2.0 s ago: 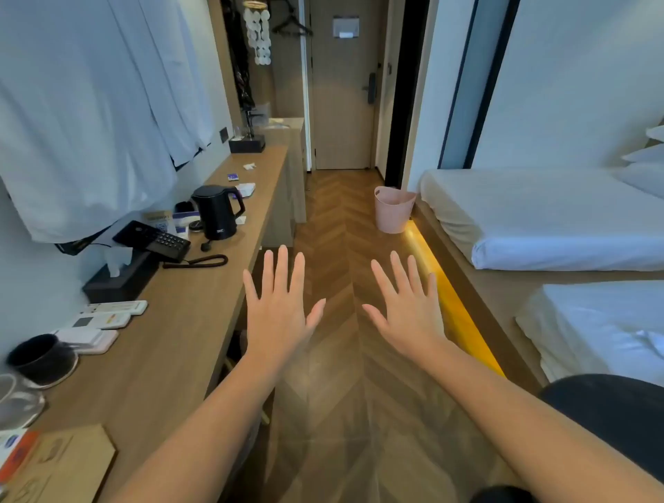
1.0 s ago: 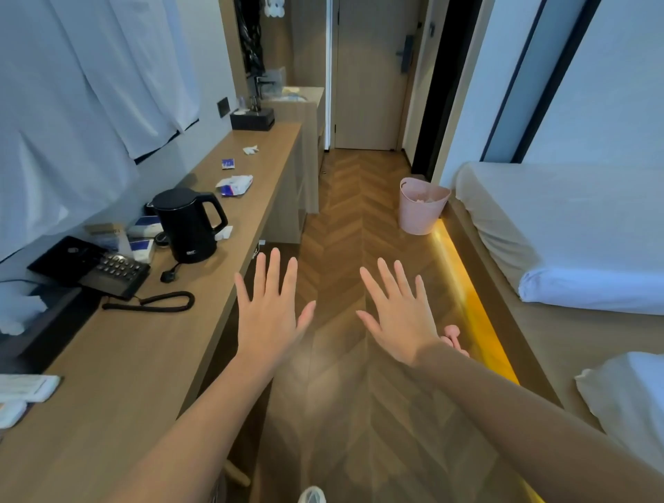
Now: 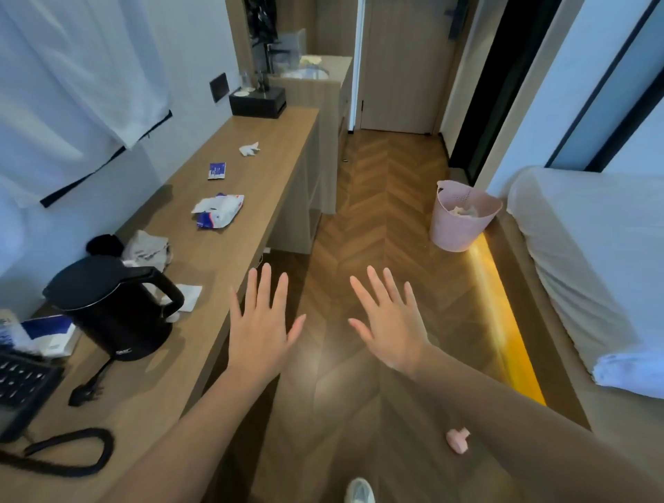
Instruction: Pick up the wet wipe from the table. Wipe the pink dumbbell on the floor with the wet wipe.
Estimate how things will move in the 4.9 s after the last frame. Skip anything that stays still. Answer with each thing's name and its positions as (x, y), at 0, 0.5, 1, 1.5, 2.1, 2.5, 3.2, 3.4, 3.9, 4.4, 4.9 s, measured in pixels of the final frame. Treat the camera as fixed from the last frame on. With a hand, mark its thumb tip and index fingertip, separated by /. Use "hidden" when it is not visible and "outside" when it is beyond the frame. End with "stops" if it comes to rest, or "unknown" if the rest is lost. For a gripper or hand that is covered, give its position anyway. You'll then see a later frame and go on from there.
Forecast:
white wet wipe: (223, 209) (223, 209) (223, 209) (223, 209) (223, 209) (224, 211) (230, 191) (237, 186) (269, 174) (319, 182) (403, 206)
left hand: (304, 312)/(280, 277) (300, 247)/(278, 223) (270, 207)/(251, 193) (249, 190)/(227, 180) (217, 202)/(195, 203) (215, 213)/(210, 215) (219, 185)/(219, 176) (231, 186)/(228, 183) (263, 163)/(265, 165) (320, 170)/(320, 172) (398, 193)/(397, 196)
right hand: (349, 315)/(354, 274) (337, 251)/(337, 224) (292, 202)/(289, 184) (267, 185)/(258, 172) (229, 197)/(215, 192) (224, 199)/(220, 200) (233, 188)/(227, 189) (239, 180)/(242, 178) (273, 166)/(271, 169) (328, 175)/(325, 176) (417, 200)/(410, 210)

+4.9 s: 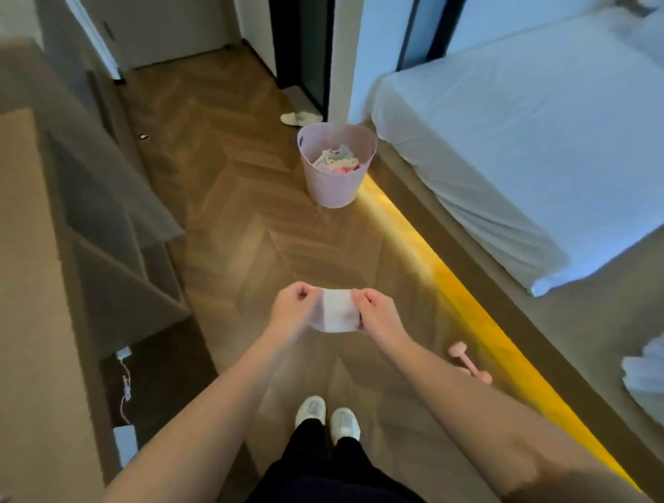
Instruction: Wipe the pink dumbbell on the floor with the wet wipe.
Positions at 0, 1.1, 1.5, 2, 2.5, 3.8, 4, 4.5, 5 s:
white wet wipe: (336, 310) (549, 417) (598, 382) (584, 299) (580, 281) (461, 347) (474, 351) (437, 357) (436, 368)
left hand: (317, 293)/(319, 302) (546, 381)/(539, 397) (590, 348)/(586, 362) (574, 272)/(571, 283) (567, 264)/(567, 274) (459, 358)/(458, 362) (475, 364)/(473, 367) (458, 379)/(449, 384) (459, 377)/(447, 387)
right hand: (354, 291)/(351, 310) (589, 406)/(573, 405) (630, 368)/(618, 376) (604, 273)/(582, 290) (581, 264)/(573, 273) (459, 344)/(459, 351) (472, 348)/(474, 355) (436, 356)/(434, 360) (435, 369)/(433, 371)

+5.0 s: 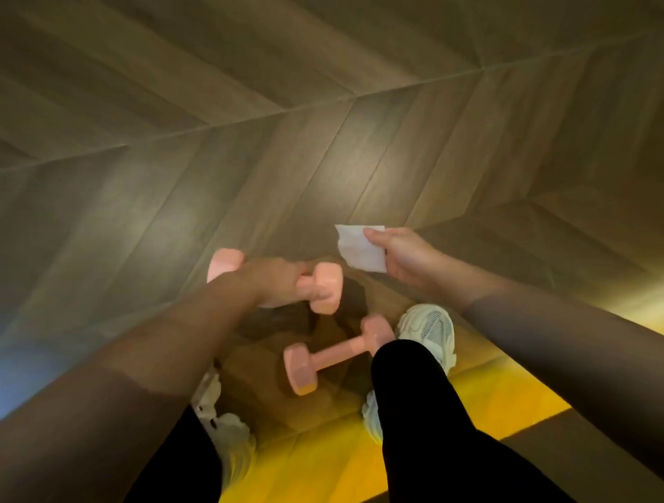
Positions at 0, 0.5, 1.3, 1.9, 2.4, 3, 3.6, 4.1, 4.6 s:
pink dumbbell: (276, 280) (170, 225) (167, 373) (244, 424) (256, 394) (243, 394) (237, 384) (215, 365) (207, 443)

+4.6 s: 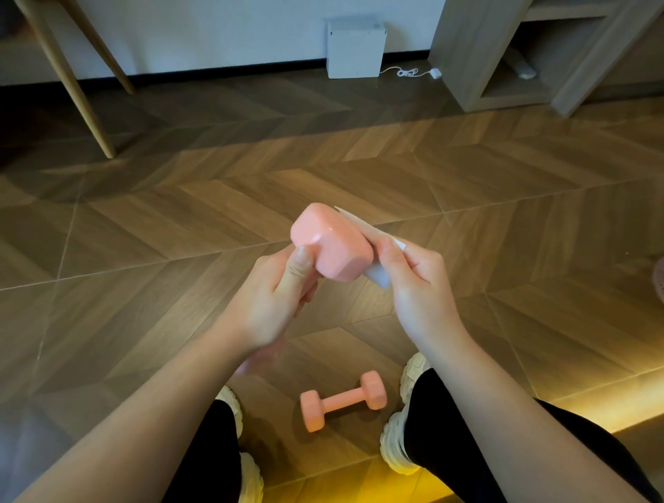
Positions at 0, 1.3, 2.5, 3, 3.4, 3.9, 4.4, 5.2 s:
white wet wipe: (373, 247) (344, 240) (357, 243) (350, 332) (350, 310) (317, 314) (301, 321) (297, 292)
pink dumbbell: (294, 294) (292, 312) (287, 310) (243, 308) (252, 302) (277, 272) (241, 273) (222, 266)
left hand: (311, 239)/(319, 291) (320, 251)/(314, 302) (310, 243)/(316, 296) (322, 327)/(294, 307) (321, 331)/(307, 295) (294, 285)/(267, 297) (231, 223)/(231, 251) (229, 223)/(216, 250)
right hand: (382, 240)/(354, 226) (361, 251)/(335, 227) (371, 249)/(348, 263) (313, 313)/(306, 299) (307, 323)/(314, 279) (329, 281)/(328, 267) (291, 292)/(306, 267) (282, 284)/(277, 278)

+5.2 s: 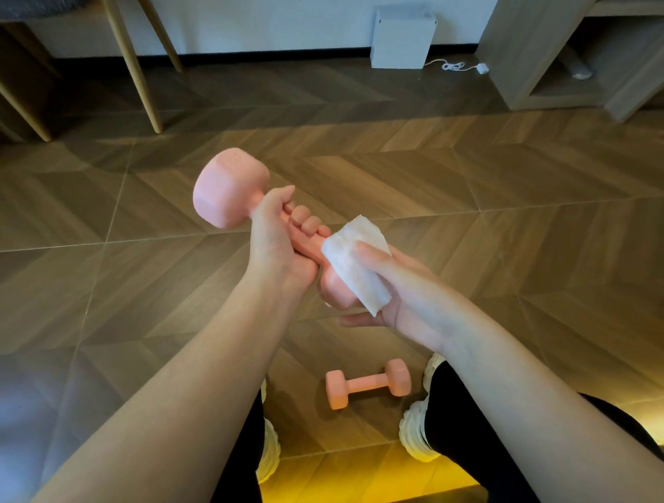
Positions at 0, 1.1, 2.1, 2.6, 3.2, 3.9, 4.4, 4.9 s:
left hand: (297, 190)/(285, 214) (290, 186)/(285, 211) (281, 190)/(275, 211) (287, 193)/(281, 210) (289, 194)/(283, 213) (287, 191)/(278, 210) (296, 189)/(289, 210) (295, 191)/(285, 212)
right hand: (350, 249)/(335, 248) (355, 238)/(346, 232) (357, 246)/(332, 249) (347, 264)/(344, 236) (347, 249)/(348, 233) (361, 253)/(346, 228) (357, 241)/(343, 242) (345, 251)/(344, 244)

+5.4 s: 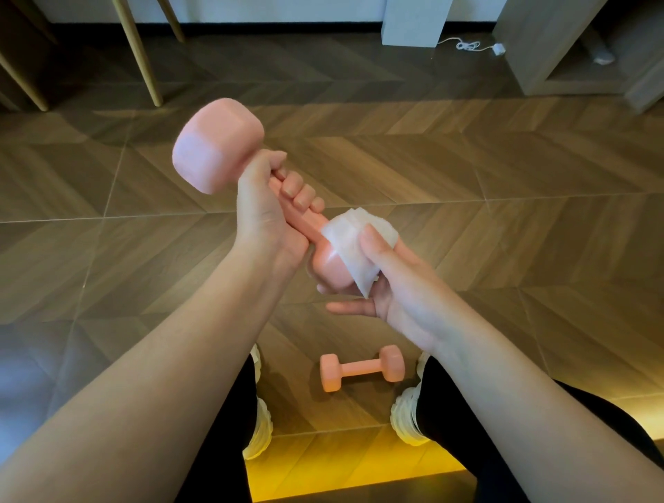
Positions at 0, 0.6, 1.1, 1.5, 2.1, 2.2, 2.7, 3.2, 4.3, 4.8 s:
white wet wipe: (357, 245) (355, 248) (352, 250) (349, 253) (362, 246) (356, 252) (343, 255) (359, 252) (362, 247) (366, 244)
pink dumbbell: (282, 203) (288, 202) (286, 210) (290, 212) (282, 212) (288, 211) (275, 214) (292, 214) (284, 211) (280, 206)
left hand: (289, 161)/(277, 181) (296, 160)/(282, 184) (289, 166)/(277, 186) (290, 165)/(280, 185) (282, 162)/(269, 183) (285, 162)/(277, 182) (268, 166)/(259, 184) (291, 164)/(282, 184) (281, 168)/(266, 186) (276, 161)/(263, 181)
right hand: (357, 232)/(337, 225) (351, 229)/(345, 220) (344, 233)/(346, 223) (343, 244)/(344, 228) (356, 235)/(336, 222) (348, 253)/(340, 226) (334, 263)/(338, 214) (354, 239)/(348, 218) (352, 230)/(338, 225) (357, 232)/(338, 225)

